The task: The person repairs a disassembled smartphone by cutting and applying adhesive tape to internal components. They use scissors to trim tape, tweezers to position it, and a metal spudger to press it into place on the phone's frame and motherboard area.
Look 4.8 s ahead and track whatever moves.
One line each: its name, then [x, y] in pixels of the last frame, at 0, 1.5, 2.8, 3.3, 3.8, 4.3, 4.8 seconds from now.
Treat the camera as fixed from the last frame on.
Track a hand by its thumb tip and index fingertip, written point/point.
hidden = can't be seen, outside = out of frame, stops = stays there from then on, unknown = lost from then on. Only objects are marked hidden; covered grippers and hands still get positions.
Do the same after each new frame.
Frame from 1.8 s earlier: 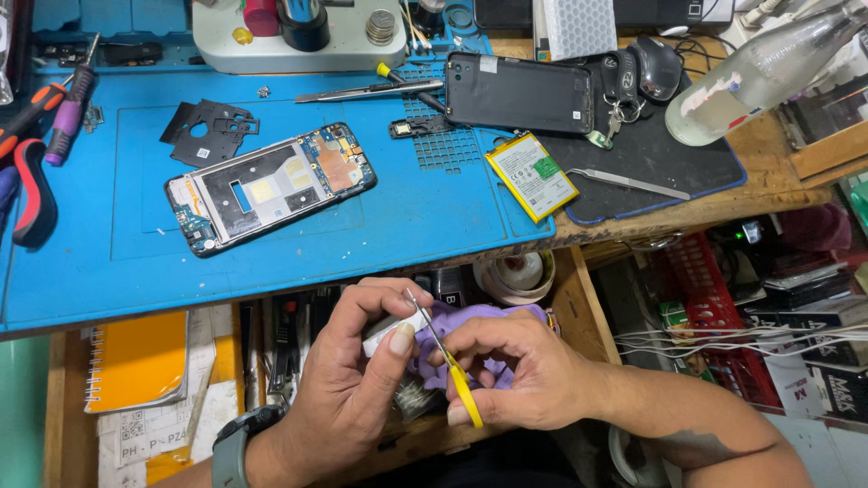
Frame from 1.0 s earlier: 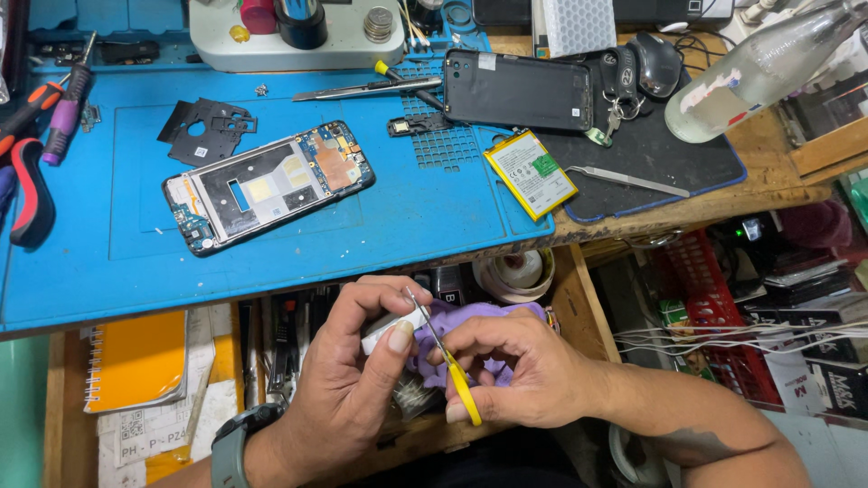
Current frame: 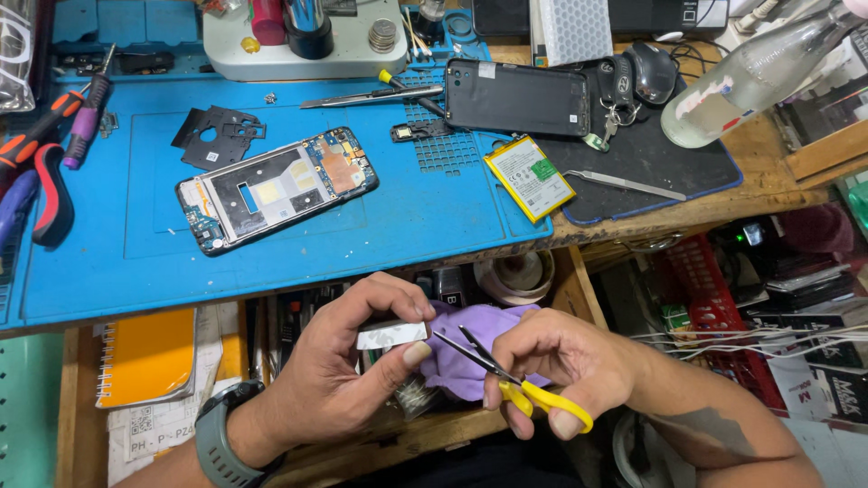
yellow-handled scissors: [514, 384] [461, 393] [411, 312] stops
small roll of silver tape: [392, 335] hidden [451, 372] stops
curved metal tweezers: [625, 183] [625, 183] [497, 226] [467, 237] stops
left hand: [421, 352]/[416, 321] [477, 395]/[501, 380] [410, 298]/[432, 314] stops
right hand: [570, 430]/[500, 404] [468, 420]/[495, 383] [502, 228]/[506, 211] [455, 247]/[463, 228] stops

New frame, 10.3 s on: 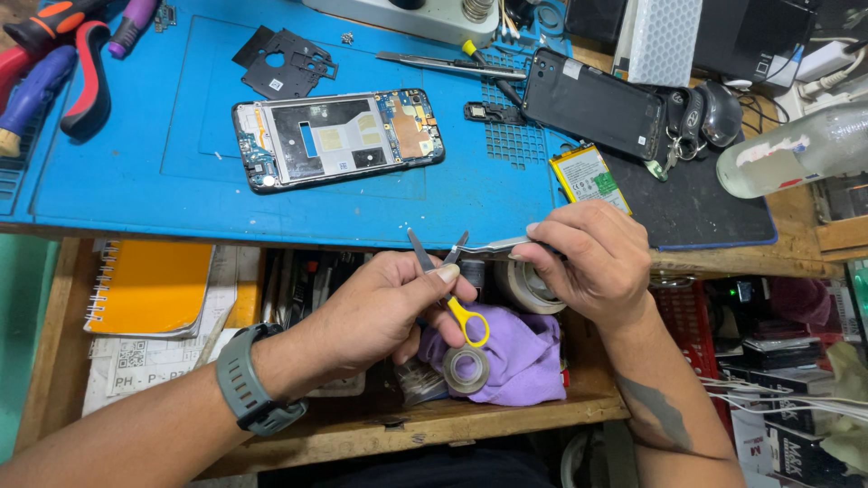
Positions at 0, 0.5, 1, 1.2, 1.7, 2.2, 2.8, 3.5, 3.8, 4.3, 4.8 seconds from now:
right hand: [509, 248]/[537, 232] [506, 251]/[531, 232] [507, 245]/[533, 230] [511, 244]/[537, 225] [522, 241]/[527, 224] [516, 248]/[519, 232] [510, 255]/[507, 246] [512, 255]/[500, 240] stops

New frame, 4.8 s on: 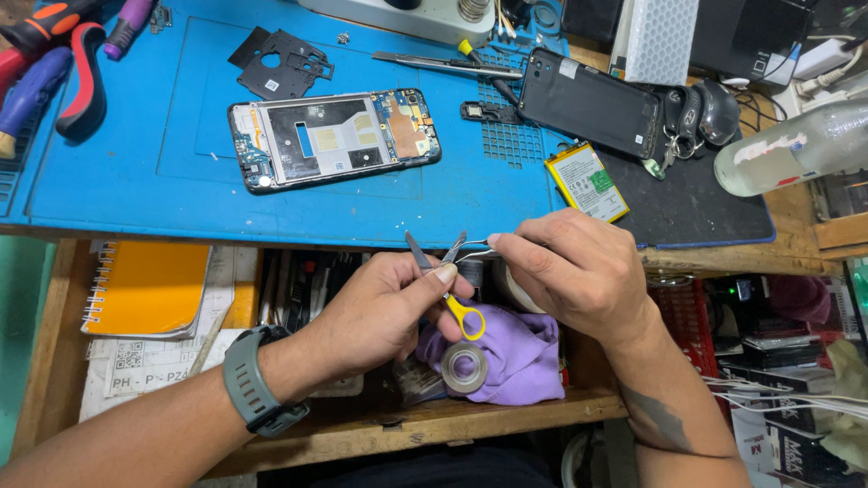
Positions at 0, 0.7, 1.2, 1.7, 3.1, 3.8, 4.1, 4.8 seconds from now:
left hand: [446, 272]/[464, 297] [453, 270]/[484, 283] [455, 269]/[491, 275] stops
right hand: [510, 254]/[498, 237] [518, 271]/[505, 250] [515, 269]/[501, 247] [516, 270]/[498, 248] [511, 266]/[500, 246] [503, 262]/[498, 239] stops

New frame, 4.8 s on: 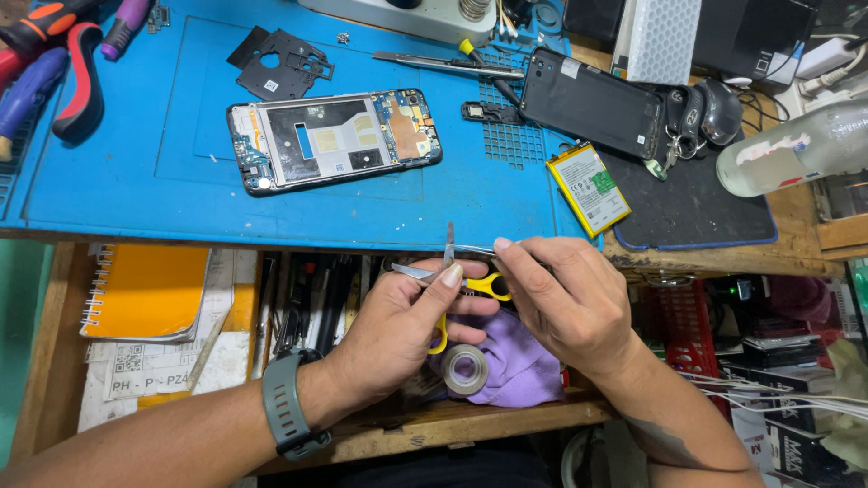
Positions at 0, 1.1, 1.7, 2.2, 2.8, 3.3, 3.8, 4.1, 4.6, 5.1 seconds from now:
yellow-handled scissors: [448, 282] [457, 302] [445, 318] [434, 331] stops
curved metal tweezers: [514, 253] [530, 255] [589, 238] [592, 232] [570, 207] [516, 165] [509, 175] [508, 176] [513, 178] [513, 170]
opened smartphone frame: [335, 141] [335, 141] [335, 141] [335, 141] [353, 155] [352, 182] stops
left hand: [454, 270]/[491, 276] [466, 277]/[484, 304] [457, 353]/[473, 315] [364, 180]/[340, 61] [383, 158]/[379, 103] [390, 185]/[396, 160] [407, 190]/[392, 163] [422, 201]/[391, 168] stops
right hand: [502, 260]/[502, 239] [526, 258]/[530, 242] [581, 240]/[598, 224] [583, 235]/[599, 219] [565, 207]/[585, 187] [499, 170]/[519, 145] [486, 180]/[506, 159] [486, 183]/[506, 159] [490, 188]/[513, 165] [493, 177]/[516, 157]

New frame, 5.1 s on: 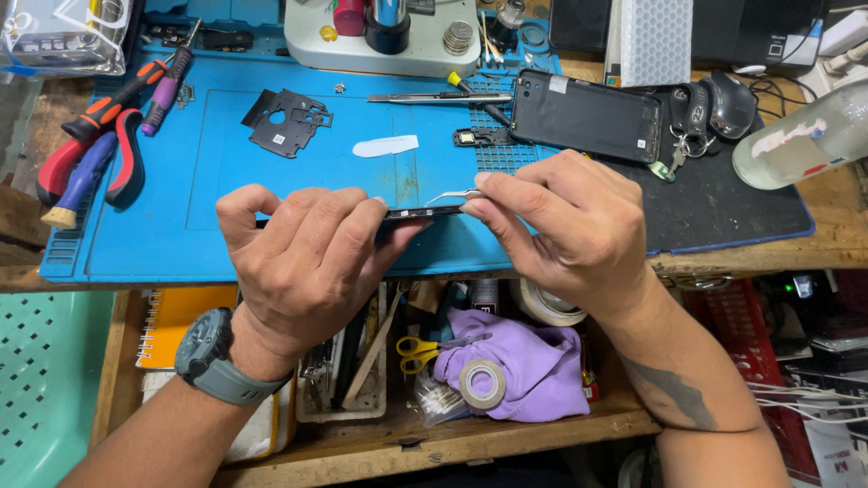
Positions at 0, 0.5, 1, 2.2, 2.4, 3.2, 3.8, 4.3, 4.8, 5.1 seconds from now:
left hand: [409, 230]/[377, 204] [412, 225]/[380, 200] [412, 222]/[380, 199] [393, 228]/[422, 205] [390, 228]/[419, 207] [412, 222]/[397, 210] [412, 205]/[401, 191] [408, 202]/[400, 190] [409, 203]/[402, 191] [397, 212]/[412, 187]
right hand: [469, 202]/[484, 183] [463, 207]/[479, 185] [463, 208]/[475, 185] [466, 205]/[479, 182] [476, 194]/[494, 175] [472, 210]/[483, 183] [475, 212]/[475, 181] [474, 216]/[467, 182] stops

